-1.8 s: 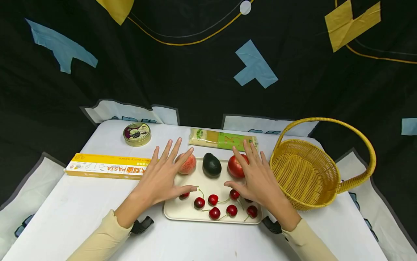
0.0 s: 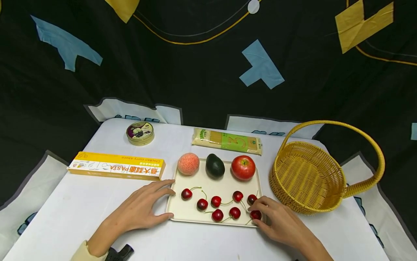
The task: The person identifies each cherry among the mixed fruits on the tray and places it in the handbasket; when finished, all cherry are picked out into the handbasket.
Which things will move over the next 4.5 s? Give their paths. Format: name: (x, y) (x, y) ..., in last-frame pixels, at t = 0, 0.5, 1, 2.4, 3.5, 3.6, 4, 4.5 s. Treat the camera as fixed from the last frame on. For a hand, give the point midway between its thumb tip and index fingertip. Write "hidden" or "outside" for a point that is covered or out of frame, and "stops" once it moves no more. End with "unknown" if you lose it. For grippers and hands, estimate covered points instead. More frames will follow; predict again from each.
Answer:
red cherry: (256, 215) (259, 206) (278, 180) (292, 171) (292, 166) stops
right hand: (246, 217) (249, 207) (270, 181) (285, 171) (285, 165) (285, 165) (285, 166) (280, 167)

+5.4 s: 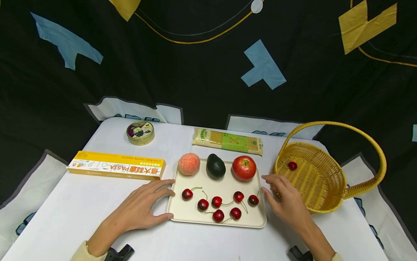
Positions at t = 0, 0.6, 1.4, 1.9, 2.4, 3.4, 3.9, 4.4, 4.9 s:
dark red cherry: (253, 200) (253, 200) (253, 200) (261, 191) (273, 180) (287, 171) stops
right hand: (257, 185) (247, 197) (244, 202) (252, 192) (265, 182) (280, 173) (284, 172) stops

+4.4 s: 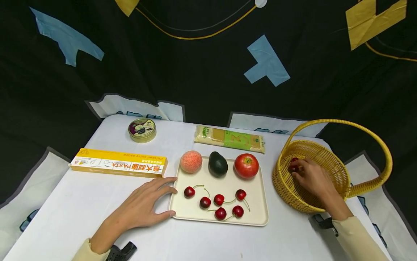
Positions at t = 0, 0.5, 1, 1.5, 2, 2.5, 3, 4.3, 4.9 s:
red cherry: (240, 194) (240, 194) (240, 194) (240, 194) (240, 194) (240, 194) (242, 195) (262, 179) (284, 169)
right hand: (286, 169) (286, 169) (285, 167) (273, 168) (251, 185) (237, 193) (235, 195) (255, 182) (277, 170)

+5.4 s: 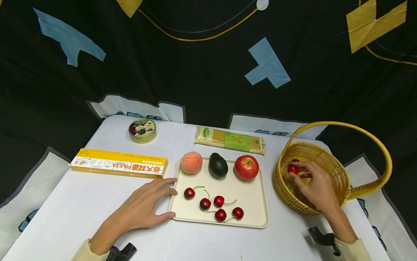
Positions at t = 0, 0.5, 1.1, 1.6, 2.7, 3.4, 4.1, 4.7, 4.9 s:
right hand: (287, 170) (288, 172) (285, 173) (284, 174) (280, 167) (256, 182) (237, 207) (234, 214) (233, 215)

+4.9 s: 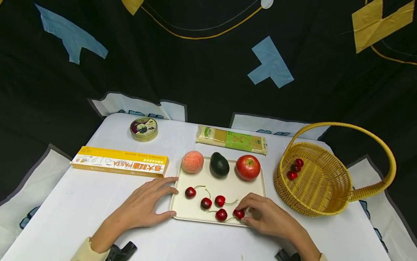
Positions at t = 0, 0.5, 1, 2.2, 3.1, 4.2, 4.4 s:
red cherry: (239, 214) (240, 214) (256, 196) (291, 177) (290, 176) (290, 180) (291, 180)
right hand: (234, 215) (234, 216) (250, 199) (284, 178) stops

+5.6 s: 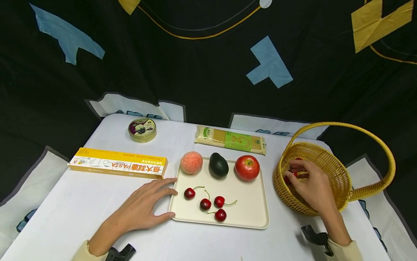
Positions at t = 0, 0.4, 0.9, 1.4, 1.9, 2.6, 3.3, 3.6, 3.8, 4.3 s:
red cherry: (219, 202) (219, 202) (219, 202) (219, 202) (219, 201) (219, 202) (237, 190) (253, 181) (265, 175) (287, 167)
right hand: (281, 169) (268, 170) (245, 180) (223, 195) (216, 201) (215, 202) (231, 191) (249, 182) (261, 177) (283, 169)

